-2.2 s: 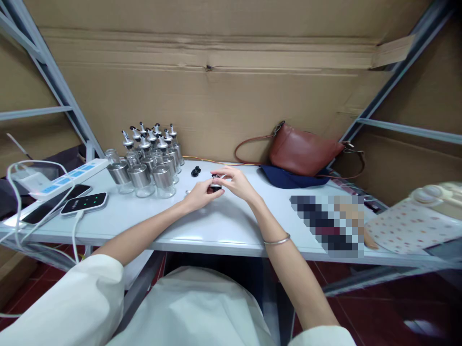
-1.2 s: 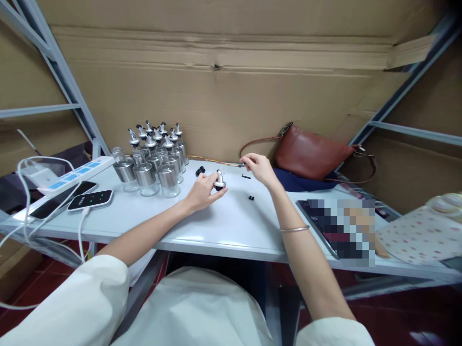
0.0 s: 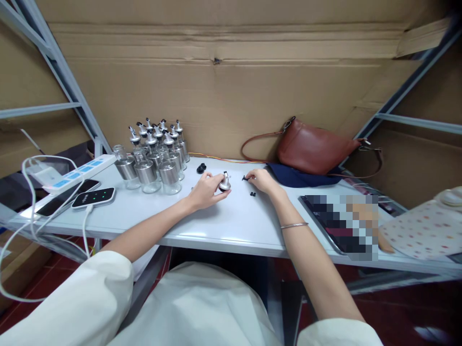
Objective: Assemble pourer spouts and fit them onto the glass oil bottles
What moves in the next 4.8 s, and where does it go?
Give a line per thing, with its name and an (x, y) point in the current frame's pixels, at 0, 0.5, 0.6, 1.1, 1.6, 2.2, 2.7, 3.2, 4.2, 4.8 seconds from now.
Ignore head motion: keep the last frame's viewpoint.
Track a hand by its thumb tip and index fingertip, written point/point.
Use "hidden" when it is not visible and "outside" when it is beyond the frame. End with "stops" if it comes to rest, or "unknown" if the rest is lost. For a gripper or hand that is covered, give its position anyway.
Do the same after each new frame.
tiny black spout plug: hidden hidden hidden hidden hidden hidden hidden (245, 174) (254, 188) (255, 192)
left hand: (230, 191)/(225, 187) (229, 190)/(225, 187) (230, 192)/(225, 188) (228, 191)/(228, 183) (223, 191)/(228, 185) (232, 185)/(230, 184) (228, 178)/(229, 182) (230, 187)/(226, 180) stops
right hand: (250, 181)/(245, 179) (251, 183)/(246, 177) (251, 182)/(245, 178) (230, 170)/(233, 181) (232, 177)/(243, 182) (232, 167)/(241, 181) (232, 167)/(236, 180) (243, 175)/(245, 175) (254, 187)/(254, 189) (255, 193)/(256, 194)

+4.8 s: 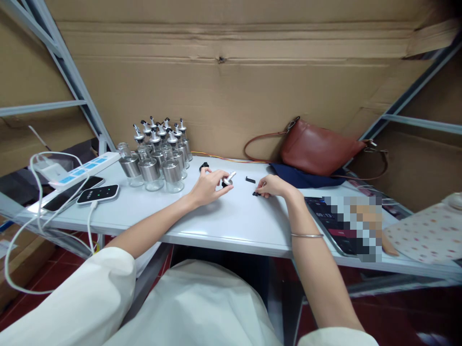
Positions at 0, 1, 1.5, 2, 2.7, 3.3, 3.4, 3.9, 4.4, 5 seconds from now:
silver pourer spout: (229, 180) (230, 180) (230, 180) (232, 188) (234, 183) (231, 180) (229, 176) (226, 169) (225, 172) (252, 158)
black rubber stopper: (224, 184) (226, 185) (225, 184) (227, 191) (228, 182) (226, 178) (224, 175) (221, 169) (218, 171) (217, 136)
left hand: (232, 187)/(229, 180) (232, 188)/(229, 181) (231, 188)/(228, 180) (233, 201)/(232, 185) (229, 187)/(230, 182) (222, 181)/(223, 180) (221, 177)/(221, 177) (222, 163)/(213, 174) (220, 161)/(209, 171) (216, 140)/(216, 147)
right hand: (257, 192)/(258, 194) (256, 190)/(255, 191) (262, 192)/(252, 194) (238, 188)/(234, 187) (235, 181)/(239, 191) (230, 179)/(238, 190) (228, 176)/(235, 188) (227, 173)/(229, 174) (230, 175)/(226, 172) (260, 157)/(254, 171)

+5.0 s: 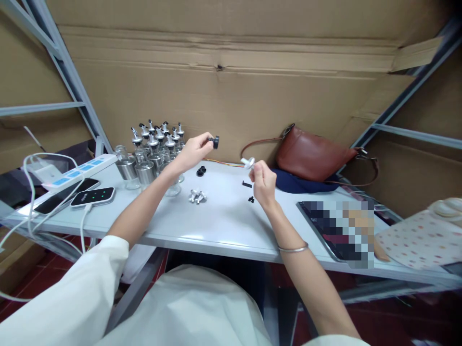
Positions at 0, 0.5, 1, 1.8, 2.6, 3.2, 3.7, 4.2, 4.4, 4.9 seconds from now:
silver pourer spout: (248, 163) (249, 158) (227, 175) (211, 196) stops
black rubber stopper: (214, 141) (212, 174) (207, 174) stops
steel-sleeved glass oil bottle: (174, 160) (174, 160) (174, 160) (174, 160) (174, 159) (173, 158) (150, 168) (160, 188) (164, 181) (159, 179)
steel-sleeved glass oil bottle: (157, 159) (157, 159) (157, 159) (157, 159) hidden hidden hidden hidden hidden (151, 150)
silver pourer spout with black stopper: (170, 142) (170, 142) (170, 142) (170, 142) (170, 142) (169, 134) (130, 122) (153, 166) (159, 157) (153, 155)
left hand: (214, 145)/(213, 151) (207, 170)/(209, 173) (207, 168)/(215, 167) (213, 191)/(214, 190) (191, 156)/(194, 152) (172, 129)/(169, 130) (118, 94)/(129, 109) (151, 153)/(154, 157) (159, 146)/(158, 148) (153, 139)/(157, 137)
right hand: (257, 163)/(250, 176) (254, 160)/(251, 159) (232, 178)/(228, 178) (214, 201)/(216, 206) (217, 192)/(219, 185) (220, 183)/(223, 180) (221, 179)/(223, 178) (193, 184)/(195, 166) (165, 191)/(178, 155) (151, 185)/(161, 151)

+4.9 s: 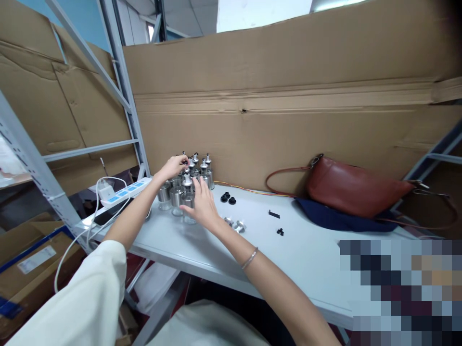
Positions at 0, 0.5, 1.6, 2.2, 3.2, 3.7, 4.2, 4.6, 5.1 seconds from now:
steel-sleeved glass oil bottle: (189, 203) (194, 201) (195, 202) (195, 201) (195, 199) (198, 213) (202, 236) (249, 247) (252, 251)
steel-sleeved glass oil bottle: (183, 176) (165, 170) (181, 197) stops
steel-sleeved glass oil bottle: (175, 179) (175, 179) (175, 179) (144, 180) (167, 192) stops
silver pourer spout with black stopper: (187, 182) (192, 178) (194, 179) (195, 178) (194, 178) (197, 191) (201, 211) (251, 222) (255, 219)
black spout lever: hidden hidden hidden hidden hidden hidden (198, 201) (249, 212) (254, 209)
left hand: (187, 168)/(189, 166) (140, 126)/(142, 122) (170, 161)/(169, 162) (135, 149)/(137, 153) (157, 162)/(169, 169) unknown
right hand: (182, 208)/(193, 178) (190, 201)/(195, 188) (191, 200)/(198, 188) (192, 201)/(197, 189) (184, 205)/(207, 187) unknown

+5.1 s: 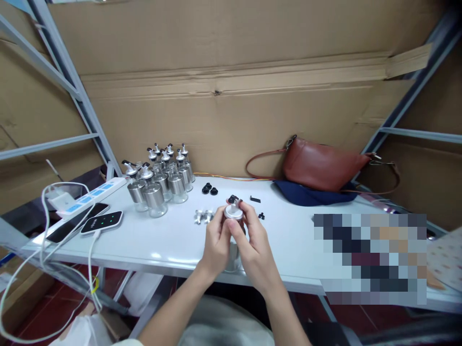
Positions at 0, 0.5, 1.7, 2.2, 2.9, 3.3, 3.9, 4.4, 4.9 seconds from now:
steel-sleeved glass oil bottle: (232, 245) (230, 246) (231, 245) (176, 199) (174, 198) stops
silver pourer spout with black stopper: (233, 211) (233, 209) (269, 209) (267, 227) (260, 233) (254, 233) (257, 244) stops
black spout lever: (232, 200) (232, 198) (277, 194) (265, 216) (261, 220) (251, 224) hidden hidden hidden
left hand: (230, 217)/(240, 212) (229, 215)/(241, 207) (222, 219)/(233, 210) (162, 173)/(172, 170) (171, 178)/(170, 171) (234, 225)/(240, 212) (255, 249)/(264, 234) (254, 246)/(263, 234) (250, 246)/(256, 236)
right hand: (231, 217)/(228, 206) (228, 217)/(226, 204) (282, 205)/(263, 203) (271, 222)/(261, 223) (260, 226)/(254, 233) (250, 229)/(248, 235) (242, 236)/(245, 245) (240, 236)/(237, 241) (241, 235)/(239, 246)

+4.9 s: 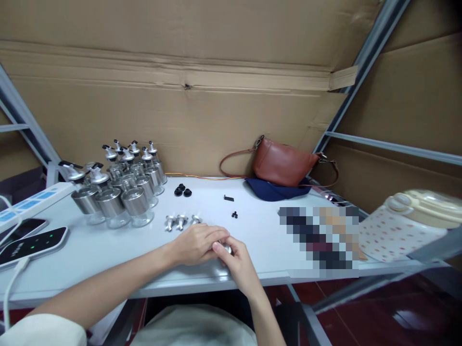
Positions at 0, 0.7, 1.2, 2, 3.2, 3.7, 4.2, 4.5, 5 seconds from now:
silver pourer spout with black stopper: (227, 249) (228, 248) (231, 255) (238, 247) (234, 236) (234, 238) (235, 251) (234, 247) (234, 237)
black spout lever: hidden (217, 241) (219, 239) (233, 200) (228, 206) stops
left hand: (223, 250)/(229, 238) (221, 245)/(222, 240) (220, 241)/(221, 244) (231, 203)/(231, 199) (231, 229)/(225, 232) (229, 228)/(226, 233) (234, 239)/(224, 236) (231, 234)/(224, 235) (229, 227)/(224, 233)
right hand: (213, 241)/(212, 252) (218, 241)/(222, 255) (223, 235)/(229, 257) (238, 228)/(233, 249) (236, 230)/(231, 234) (232, 232)/(231, 234) (233, 232)/(231, 248) (232, 231)/(231, 245) (225, 234)/(228, 230)

